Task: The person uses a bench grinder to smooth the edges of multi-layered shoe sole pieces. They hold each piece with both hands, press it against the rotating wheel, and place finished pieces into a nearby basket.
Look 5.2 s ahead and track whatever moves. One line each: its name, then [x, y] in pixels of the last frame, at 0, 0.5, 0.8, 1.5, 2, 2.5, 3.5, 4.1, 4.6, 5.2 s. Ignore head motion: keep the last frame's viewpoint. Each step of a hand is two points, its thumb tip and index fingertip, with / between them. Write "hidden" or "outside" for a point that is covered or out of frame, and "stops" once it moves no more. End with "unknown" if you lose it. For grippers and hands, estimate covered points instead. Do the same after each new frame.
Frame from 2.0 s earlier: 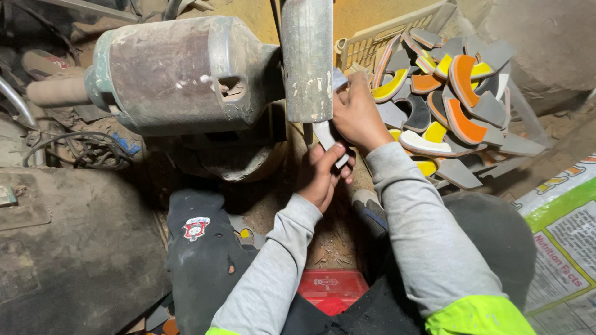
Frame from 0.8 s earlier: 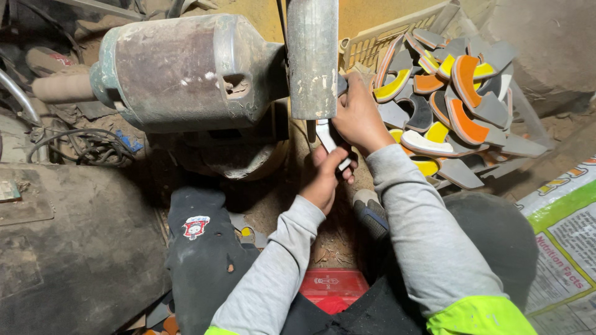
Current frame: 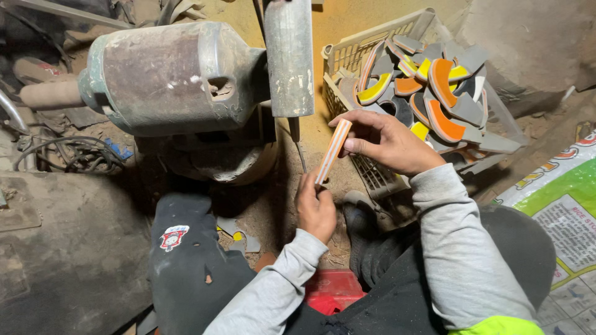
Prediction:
curved black and gray layered sole piece: [332, 152] [325, 166] [328, 163] [330, 147] [318, 121] [339, 162] [332, 169] [336, 172] [326, 150] [320, 143]
left hand: [323, 192]/[321, 171] [334, 185]/[328, 171] [357, 182]/[334, 168] [361, 182]/[366, 179] [354, 167]/[362, 160] [352, 194]/[345, 184] [347, 195]/[341, 168] [342, 193]/[326, 175] [359, 183]/[356, 167] [360, 176]/[353, 166]
right hand: [345, 145]/[332, 125] [338, 171]/[338, 153] [330, 160]/[335, 144] [331, 146]/[322, 136] [321, 118]/[318, 109] [338, 160]/[338, 154] [340, 188]/[345, 165] [358, 179]/[347, 158] [331, 158]/[320, 128] [324, 150]/[318, 117]

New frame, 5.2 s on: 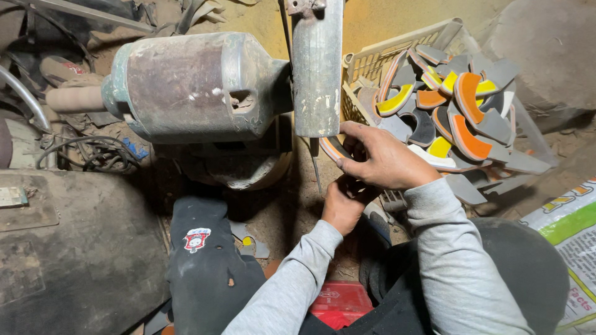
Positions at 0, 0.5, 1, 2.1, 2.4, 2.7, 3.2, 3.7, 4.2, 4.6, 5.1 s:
curved black and gray layered sole piece: [337, 155] [340, 164] [336, 166] [336, 162] [346, 171] [344, 161] [334, 161] [331, 157] [331, 151] [331, 148] [351, 181]
left hand: [377, 190]/[370, 180] [362, 194]/[367, 181] [342, 184]/[350, 189] [335, 172]/[350, 177] [348, 198]/[371, 203] [350, 186]/[370, 182] [338, 177]/[351, 178] [334, 166]/[347, 166] [332, 155]/[346, 157] [333, 158]/[346, 160] [388, 200]/[405, 197]
right hand: [342, 165]/[337, 130] [339, 149]/[333, 120] [336, 140]/[340, 127] [336, 128]/[342, 119] [346, 154]/[353, 156] [341, 143]/[352, 138] [330, 134]/[344, 124] [328, 123]/[345, 116] [329, 111]/[347, 108] [325, 115]/[344, 108] [345, 168]/[349, 158]

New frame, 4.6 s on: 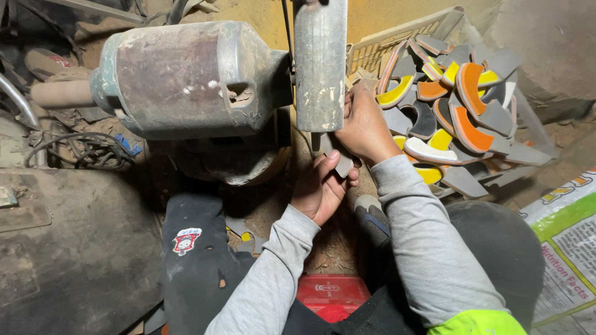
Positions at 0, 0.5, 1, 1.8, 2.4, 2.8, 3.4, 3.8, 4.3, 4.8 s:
curved black and gray layered sole piece: [331, 142] [352, 176] [349, 156] [346, 159] [339, 144] [337, 140] [356, 158] [333, 143] [329, 140] [326, 141]
left hand: [333, 153]/[346, 155] [390, 195]/[407, 191] [335, 192]/[334, 187] [345, 188]/[335, 174] [364, 173]/[373, 159] [395, 162]/[399, 153] [371, 200]/[361, 179] [330, 174]/[322, 153] [326, 164]/[323, 166] [324, 163]/[320, 168]
right hand: [325, 109]/[344, 101] [346, 163]/[349, 152] [371, 155]/[359, 144] [364, 163]/[360, 150] [339, 121]/[349, 115] [344, 138]/[344, 117] [362, 153]/[373, 139] [344, 140]/[357, 106] [336, 134]/[347, 99] [334, 131]/[345, 97]

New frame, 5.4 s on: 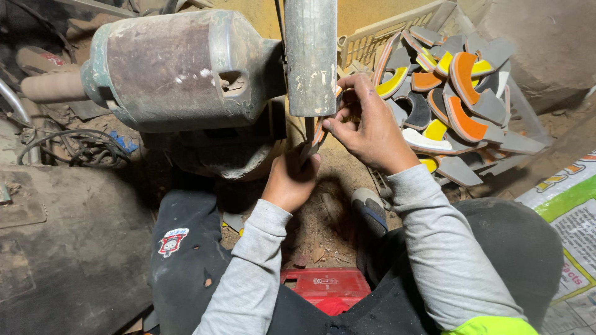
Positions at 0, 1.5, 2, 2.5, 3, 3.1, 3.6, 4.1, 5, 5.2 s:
curved black and gray layered sole piece: [319, 134] [303, 164] [325, 139] [321, 135] [318, 136] [317, 137] [309, 150] [300, 158] [318, 145] [316, 141]
left hand: [318, 157]/[314, 156] [285, 186]/[285, 183] [313, 168]/[307, 154] [313, 165]/[309, 154] [306, 167]/[304, 158] [305, 168]/[301, 163] [287, 174]/[291, 173] [283, 180]/[282, 179] [298, 179]/[298, 169] [310, 167]/[306, 157]
right hand: [325, 122]/[338, 89] [314, 158]/[327, 138] [341, 130]/[353, 97] [332, 120]/[347, 90] [328, 123]/[342, 91] [327, 123]/[342, 93] [322, 134]/[337, 107] [316, 148]/[334, 125] [333, 134]/[342, 102] [330, 123]/[342, 92]

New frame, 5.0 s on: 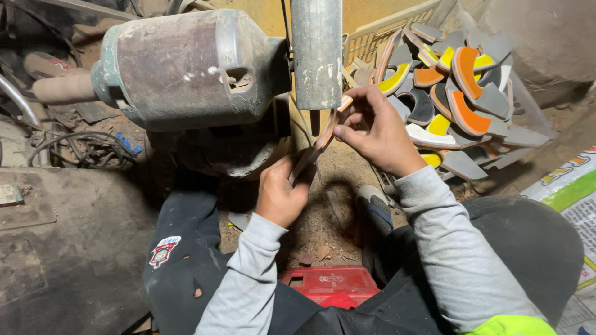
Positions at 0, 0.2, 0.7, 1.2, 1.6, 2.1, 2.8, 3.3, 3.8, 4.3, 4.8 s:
curved black and gray layered sole piece: [322, 141] [321, 137] [313, 145] [304, 155] [302, 157] [320, 144] [307, 151] [301, 163] [316, 141] [299, 163] [317, 140]
left hand: [303, 175]/[303, 166] [315, 164]/[311, 154] [294, 170]/[302, 165] [288, 171]/[289, 168] [288, 176]/[288, 172] [295, 154]/[296, 158] [286, 158]/[289, 161] [279, 168]/[280, 166] [293, 150]/[294, 143] [275, 162]/[276, 161] [291, 147]/[291, 136]
right hand: [337, 131]/[345, 99] [334, 120]/[345, 88] [327, 126]/[339, 98] [320, 141]/[335, 118] [319, 148]/[333, 127] [344, 122]/[352, 104] [328, 131]/[337, 118] [328, 148]/[332, 136] [342, 116]/[350, 104] [327, 146]/[335, 136] [345, 113]/[357, 101]

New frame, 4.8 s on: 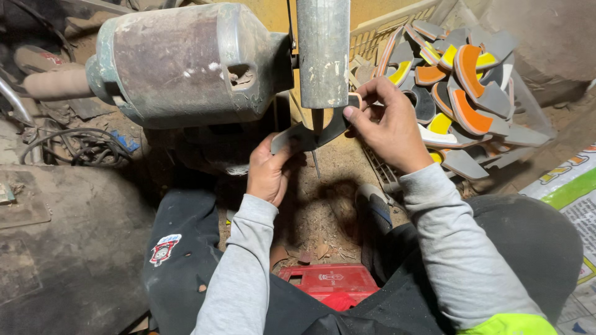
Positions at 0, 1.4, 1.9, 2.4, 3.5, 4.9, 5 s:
curved black and gray layered sole piece: [319, 138] [325, 160] [328, 138] [325, 135] [316, 143] [329, 139] [328, 138]
left hand: [291, 145]/[291, 134] [295, 167]/[293, 162] [297, 146]/[305, 139] [296, 144]/[305, 139] [285, 145]/[292, 144] [296, 148]/[303, 140] [297, 144]/[305, 139]
right hand: [348, 110]/[359, 99] [354, 138]/[361, 128] [343, 106]/[354, 113] [345, 103]/[355, 107] [332, 115]/[342, 119] [354, 104]/[360, 109] [353, 98]/[360, 103]

